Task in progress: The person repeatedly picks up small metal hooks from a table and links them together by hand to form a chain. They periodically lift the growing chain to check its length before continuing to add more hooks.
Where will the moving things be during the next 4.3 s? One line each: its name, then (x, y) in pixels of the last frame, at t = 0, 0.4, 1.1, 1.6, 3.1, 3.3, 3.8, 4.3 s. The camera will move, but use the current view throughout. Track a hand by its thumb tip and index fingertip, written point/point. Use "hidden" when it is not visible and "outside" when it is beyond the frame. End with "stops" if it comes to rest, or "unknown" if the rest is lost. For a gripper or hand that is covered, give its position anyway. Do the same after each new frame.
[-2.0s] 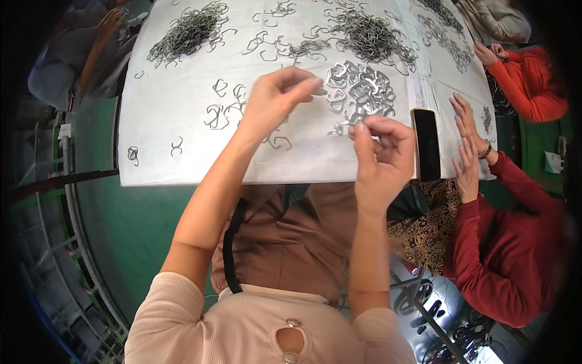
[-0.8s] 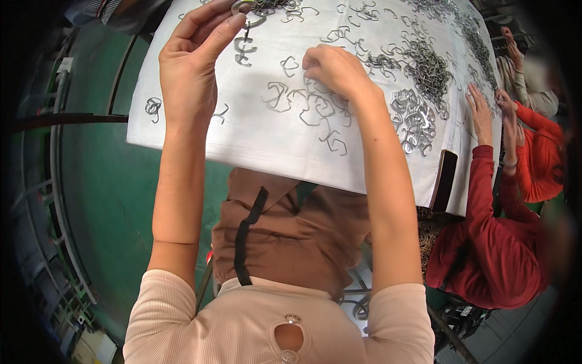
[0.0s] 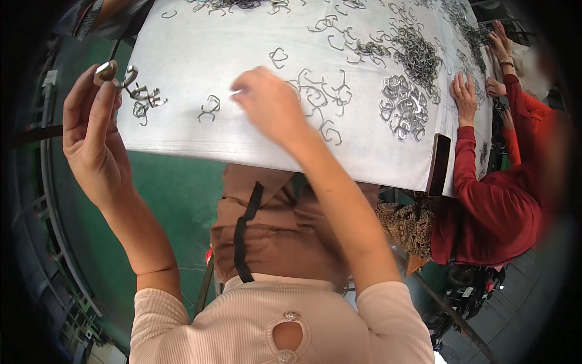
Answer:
chain of linked metal hooks: (138, 91) (197, 97) (359, 174) (416, 221) (360, 196) (351, 194) (342, 192) (361, 196)
flat shiny metal hook: (106, 70) (169, 74) (365, 165) (423, 225) hidden hidden hidden hidden
thin dark metal hook: hidden (322, 90) (409, 197) (436, 231) hidden hidden hidden hidden
flat shiny metal hook: hidden hidden hidden hidden (370, 197) (355, 193) (346, 191) (364, 195)
thin dark metal hook: hidden hidden hidden hidden hidden hidden (338, 100) (381, 208)
left hand: (102, 94)/(97, 68) (157, 98)/(151, 68) (346, 174)/(350, 155) (392, 172)/(401, 164) (361, 201)/(363, 194) (344, 198)/(347, 190) (332, 194)/(336, 189) (350, 199)/(352, 193)
right hand: (243, 95)/(244, 89) (326, 91)/(332, 94) (416, 204)/(436, 190) (428, 238)/(440, 249) (357, 204)/(367, 207) (375, 177)/(377, 172) (341, 103)/(346, 100) (385, 216)/(400, 213)

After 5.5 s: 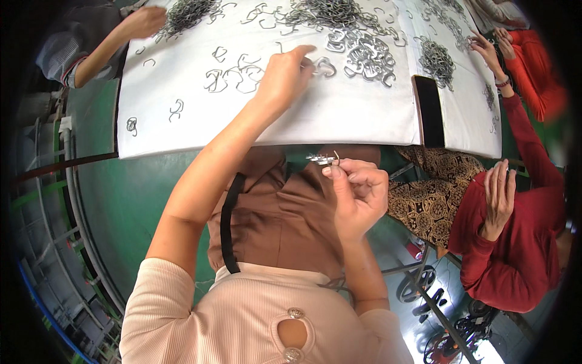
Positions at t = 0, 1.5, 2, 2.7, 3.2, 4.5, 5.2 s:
chain of linked metal hooks: (321, 159) (281, 154) (280, 150) (282, 157) (283, 158) (301, 164) (333, 160)
flat shiny metal hook: (326, 67) (290, 152) (287, 150) (290, 157) (291, 159) (305, 163) hidden
thin dark metal hook: hidden hidden hidden hidden hidden (308, 93) (346, 168)
left hand: (310, 68)/(311, 53) (270, 162)/(271, 152) (268, 158)/(269, 149) (274, 165)/(273, 154) (275, 167)/(273, 152) (289, 170)/(290, 163) (310, 134)/(316, 120)
right hand: (335, 170)/(350, 176) (277, 50)/(280, 48) (288, 53)/(291, 53) (284, 12)/(273, 5) (263, 21)/(265, 5) (310, 94)/(312, 89) (342, 174)/(345, 173)

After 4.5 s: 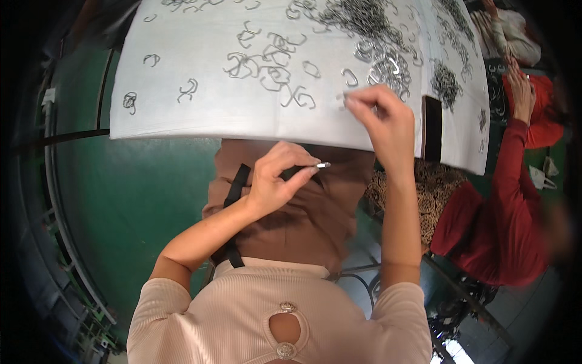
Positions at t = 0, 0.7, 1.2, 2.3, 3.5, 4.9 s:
chain of linked metal hooks: (321, 166) (355, 167) (348, 163) (323, 157) (305, 155) (313, 151)
thin dark metal hook: (344, 100) (366, 176) (357, 174) hidden hidden hidden
flat shiny metal hook: (350, 77) (350, 77) hidden (323, 143) (308, 153) (317, 151)
left hand: (308, 170)/(311, 163) (335, 138)/(343, 125) (345, 86)/(345, 74) (314, 152)/(316, 146) (296, 159)/(300, 150) (303, 156)/(307, 149)
right hand: (347, 102)/(348, 96) (361, 180)/(365, 180) (354, 178)/(359, 178) (325, 169)/(329, 166) (287, 35)/(298, 12) (293, 35)/(298, 32)

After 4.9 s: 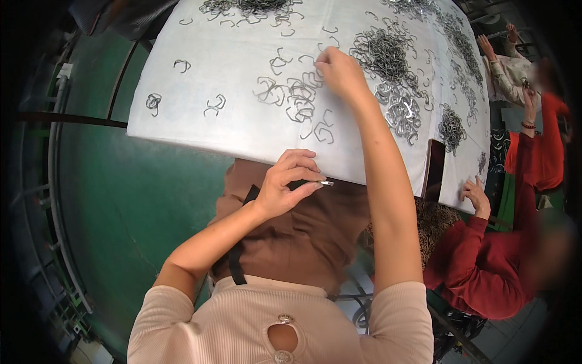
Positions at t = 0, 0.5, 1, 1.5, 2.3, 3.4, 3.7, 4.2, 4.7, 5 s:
chain of linked metal hooks: (325, 183) (337, 191) (352, 200) (351, 195) (345, 195) (326, 191) (330, 193) (330, 190) (339, 190) (350, 196)
flat shiny metal hook: (327, 183) (340, 190) hidden hidden hidden hidden hidden hidden hidden hidden
thin dark metal hook: (318, 66) (354, 202) (362, 204) (355, 204) hidden hidden hidden hidden hidden hidden
flat shiny metal hook: hidden hidden hidden (376, 87) (350, 193) (329, 190) (332, 193) (333, 190) (341, 190) (349, 194)
left hand: (315, 186)/(319, 180) (327, 195)/(331, 189) (351, 141)/(358, 125) (371, 87)/(371, 82) (338, 197)/(339, 192) (316, 194)/(319, 187) (320, 197)/(322, 189) (321, 194)/(323, 189) (329, 194)/(330, 188) (339, 198)/(342, 191)
right hand: (317, 67)/(322, 65) (358, 207)/(365, 201) (359, 213)/(370, 217) (353, 211)/(363, 214) (339, 201)/(348, 202) (314, 72)/(324, 76) (315, 79)/(325, 84) (302, 71)/(312, 74) (368, 193)/(379, 189) (360, 205)/(372, 210)

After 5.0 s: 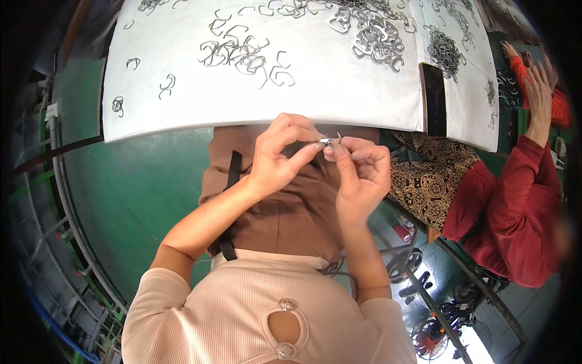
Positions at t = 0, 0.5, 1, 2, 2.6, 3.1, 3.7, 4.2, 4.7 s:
chain of linked metal hooks: (326, 142) (329, 139) (319, 136) (298, 132) (311, 133) (329, 135) (331, 133) (313, 139) (313, 136)
flat shiny metal hook: hidden (341, 17) (322, 93) (301, 131) (313, 131) hidden hidden hidden hidden
thin dark metal hook: hidden hidden hidden (287, 14) (328, 135) (341, 143) (334, 145) hidden hidden
flat shiny metal hook: hidden hidden hidden hidden hidden hidden (326, 30) (303, 80) (315, 132)
left hand: (315, 147)/(316, 138) (341, 35)/(346, 22) (315, 88)/(315, 83) (290, 135)/(293, 125) (297, 137)/(301, 125) (316, 72)/(323, 61) (317, 27)/(322, 22) (299, 78)/(297, 74) (302, 140)/(302, 133)
right hand: (337, 150)/(354, 153) (341, 159)/(358, 166) (327, 151)/(341, 156) (289, 17)/(297, 16) (334, 136)/(348, 131) (339, 155)/(358, 158) (335, 151)/(351, 154) (318, 148)/(332, 149) (313, 146)/(326, 144)

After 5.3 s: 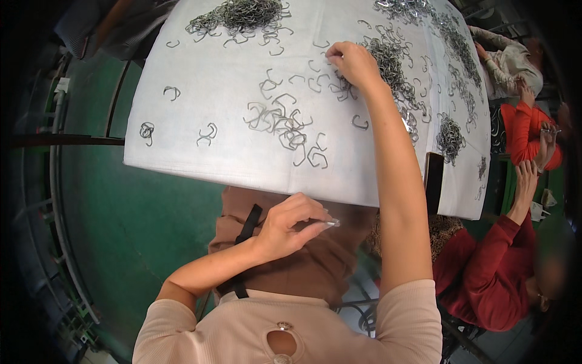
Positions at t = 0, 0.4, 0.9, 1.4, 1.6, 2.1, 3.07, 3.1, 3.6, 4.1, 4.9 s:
chain of linked metal hooks: (332, 223) (335, 221) (343, 220) (350, 229) (348, 230) (343, 221) (340, 222) (340, 222) (338, 219) (349, 220) (364, 231)
thin dark metal hook: (328, 57) (343, 77) (353, 224) (362, 236) (355, 237) (348, 224) hidden hidden hidden hidden hidden
flat shiny metal hook: (360, 123) (360, 123) (360, 123) (360, 123) (361, 118) (354, 202) (344, 222) (343, 222) (342, 222) (353, 223) hidden
thin dark metal hook: hidden hidden hidden hidden hidden hidden hidden hidden (297, 76) (365, 230) (368, 238)
left hand: (323, 226)/(326, 218) (327, 223)/(329, 216) (331, 221)/(334, 216) (351, 138)/(356, 127) (352, 120)/(353, 113) (339, 202)/(341, 194) (327, 225)/(332, 217) (326, 226)/(332, 217) (326, 224)/(330, 216) (334, 223)/(340, 218) (382, 135)/(383, 127)
right hand: (330, 61)/(332, 57) (343, 82)/(348, 76) (351, 233)/(367, 231) (357, 243)/(372, 245) (353, 242)/(367, 245) (346, 231)/(357, 231) (325, 81)/(324, 77) (325, 82)/(324, 77) (298, 75)/(301, 71) (370, 236)/(384, 230) (366, 244)/(378, 251)

